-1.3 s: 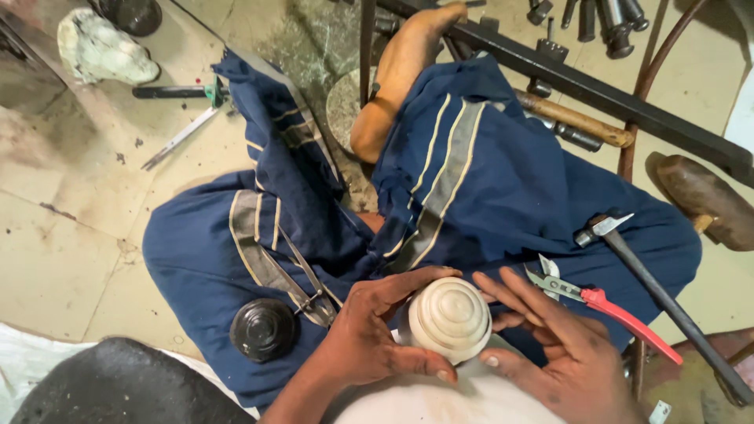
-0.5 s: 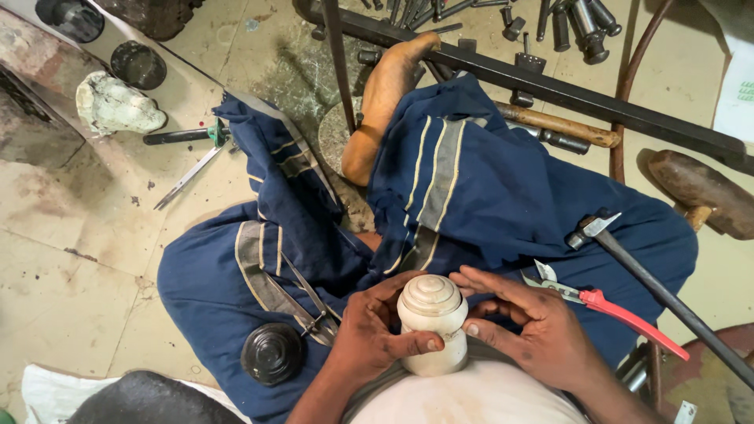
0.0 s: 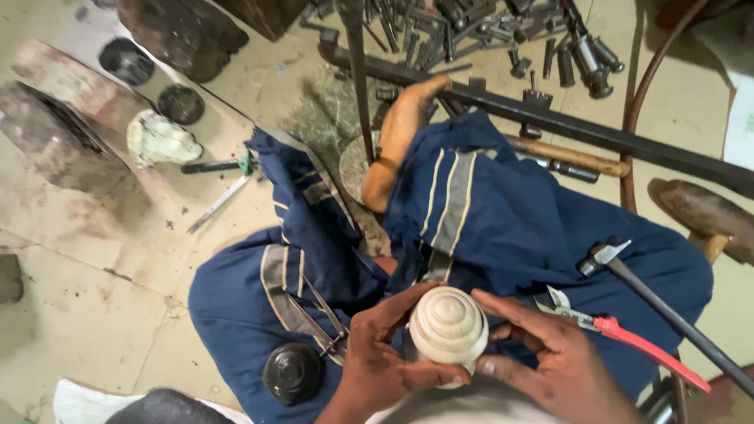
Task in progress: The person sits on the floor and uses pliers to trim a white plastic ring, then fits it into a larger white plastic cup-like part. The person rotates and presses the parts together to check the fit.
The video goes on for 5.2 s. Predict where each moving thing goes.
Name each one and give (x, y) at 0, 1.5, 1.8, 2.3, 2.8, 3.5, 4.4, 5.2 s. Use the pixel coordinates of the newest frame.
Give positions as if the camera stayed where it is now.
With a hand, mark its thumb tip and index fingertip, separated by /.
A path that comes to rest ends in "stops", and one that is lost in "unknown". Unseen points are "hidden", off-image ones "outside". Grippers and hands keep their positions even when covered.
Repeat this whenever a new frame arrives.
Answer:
white ridged domed lid: (448, 319) (470, 334) (467, 332) (465, 332) (496, 313) (536, 291) (517, 319) (528, 312)
white cup-like body: (441, 358) hidden hidden hidden (446, 330) (482, 320) (458, 339) (466, 329)
left hand: (465, 381)/(439, 284) (440, 357)/(456, 267) (439, 372)/(451, 269) (437, 349)/(452, 269) (484, 373)/(481, 246) (548, 362)/(496, 249) (523, 391)/(500, 267) (469, 373)/(511, 267)
right hand: (482, 366)/(478, 290) (528, 381)/(517, 226) (494, 366)/(514, 228) (480, 357)/(523, 227) (497, 320)/(538, 210) (547, 301)/(566, 199) (504, 353)/(557, 226) (537, 304)/(569, 223)

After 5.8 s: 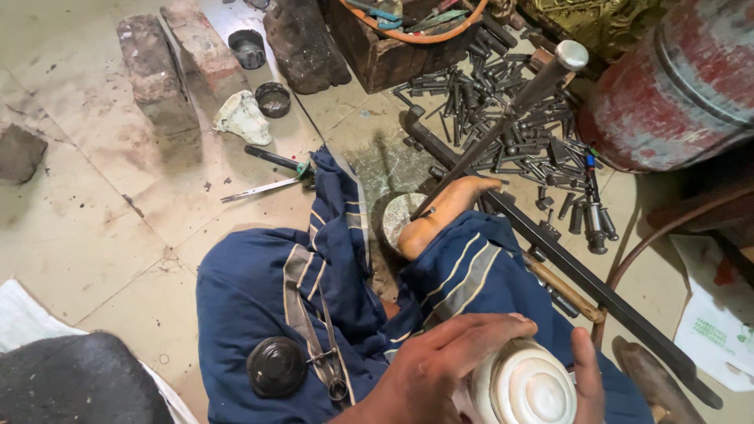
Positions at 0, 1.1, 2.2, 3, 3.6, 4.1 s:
white ridged domed lid: (534, 390) (480, 399) (491, 377) (478, 374) (466, 371) (468, 377)
white cup-like body: (476, 392) hidden (442, 378) (443, 396) stops
left hand: (524, 397)/(525, 323) outside/(484, 340) outside/(490, 323) outside/(488, 338) outside/(473, 336) (466, 408)/(487, 344)
right hand: (560, 346)/(518, 319) outside/(532, 339) (457, 418)/(533, 324) (451, 418)/(519, 323) (443, 419)/(513, 325) (436, 412)/(510, 326)

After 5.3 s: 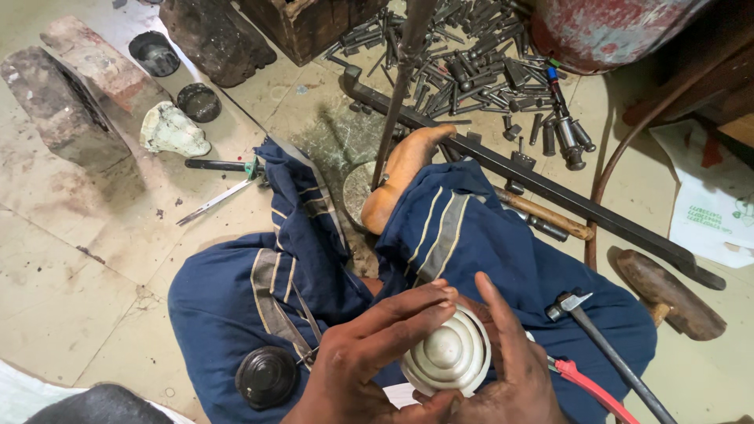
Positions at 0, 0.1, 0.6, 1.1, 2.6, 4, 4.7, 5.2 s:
white ridged domed lid: (447, 349) (448, 349) (450, 353) (452, 357) (472, 356) (467, 361) (472, 366) (475, 368)
left hand: (451, 389)/(452, 314) (451, 390)/(453, 314) (451, 394)/(461, 314) (454, 402)/(466, 320) (460, 411)/(474, 305) (485, 404)/(457, 308) (490, 412)/(466, 314) (492, 398)/(467, 309)
right hand: (434, 379)/(487, 278) (434, 378)/(486, 280) (439, 387)/(487, 284) (441, 378)/(492, 284) (450, 381)/(512, 283) (457, 382)/(498, 293) (506, 347)/(492, 293) (492, 357)/(501, 291)

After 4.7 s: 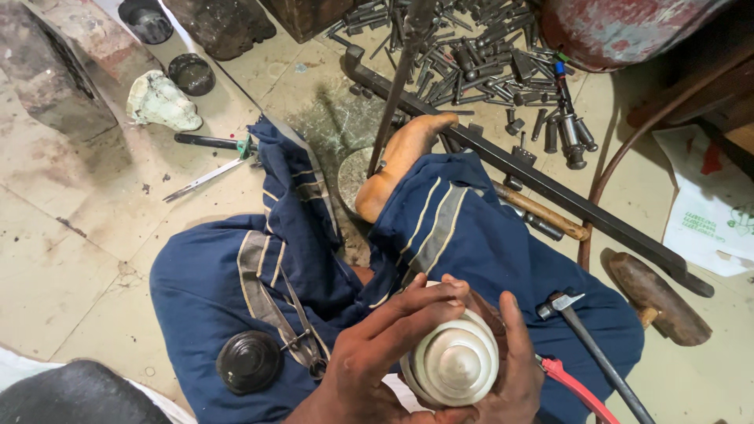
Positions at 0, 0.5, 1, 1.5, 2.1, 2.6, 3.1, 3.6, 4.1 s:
white ridged domed lid: (456, 364) (458, 367) (460, 363) (455, 367) (454, 367) (452, 366) (453, 368) (446, 362) (440, 363)
left hand: (471, 414)/(453, 311) (474, 400)/(454, 306) (471, 403)/(459, 310) (465, 414)/(453, 311) (460, 399)/(451, 308) (458, 408)/(449, 308) (460, 413)/(452, 310) (451, 408)/(446, 309) (449, 416)/(442, 312)
right hand: (492, 346)/(481, 289) (477, 355)/(491, 287) (462, 389)/(505, 288) (437, 372)/(506, 294) (431, 386)/(500, 295) (427, 391)/(499, 295) (430, 393)/(499, 297) (433, 393)/(494, 298) (419, 385)/(496, 296)

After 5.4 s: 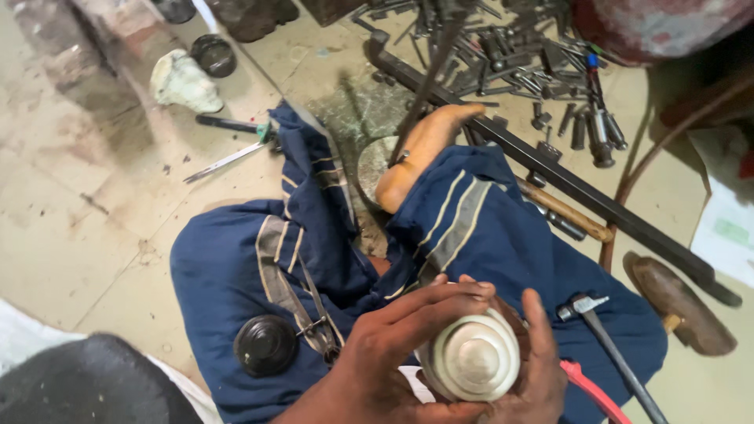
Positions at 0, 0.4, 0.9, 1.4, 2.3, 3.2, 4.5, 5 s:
white ridged domed lid: (476, 357) (516, 318) (519, 321) (501, 333) hidden hidden hidden (694, 370)
white cup-like body: (430, 363) (471, 335) (472, 337) (454, 344) (456, 332) (403, 301) (129, 154) (148, 158)
left hand: (481, 410)/(479, 311) (501, 403)/(483, 289) (509, 407)/(486, 279) (509, 406)/(468, 279) (471, 393)/(479, 276) (419, 349)/(461, 289) (173, 153)/(112, 114) unknown
right hand: (489, 350)/(522, 284) (557, 277)/(505, 274) (547, 290)/(526, 254) (514, 331)/(509, 261) (528, 352)/(530, 277) (443, 302)/(427, 280) unknown

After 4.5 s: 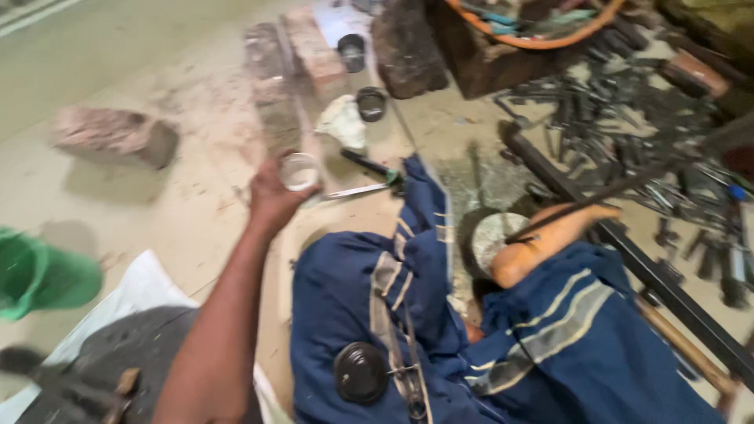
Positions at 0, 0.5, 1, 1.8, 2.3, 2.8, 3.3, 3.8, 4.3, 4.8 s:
white ridged domed lid: hidden outside hidden hidden outside outside outside outside outside (243, 323)

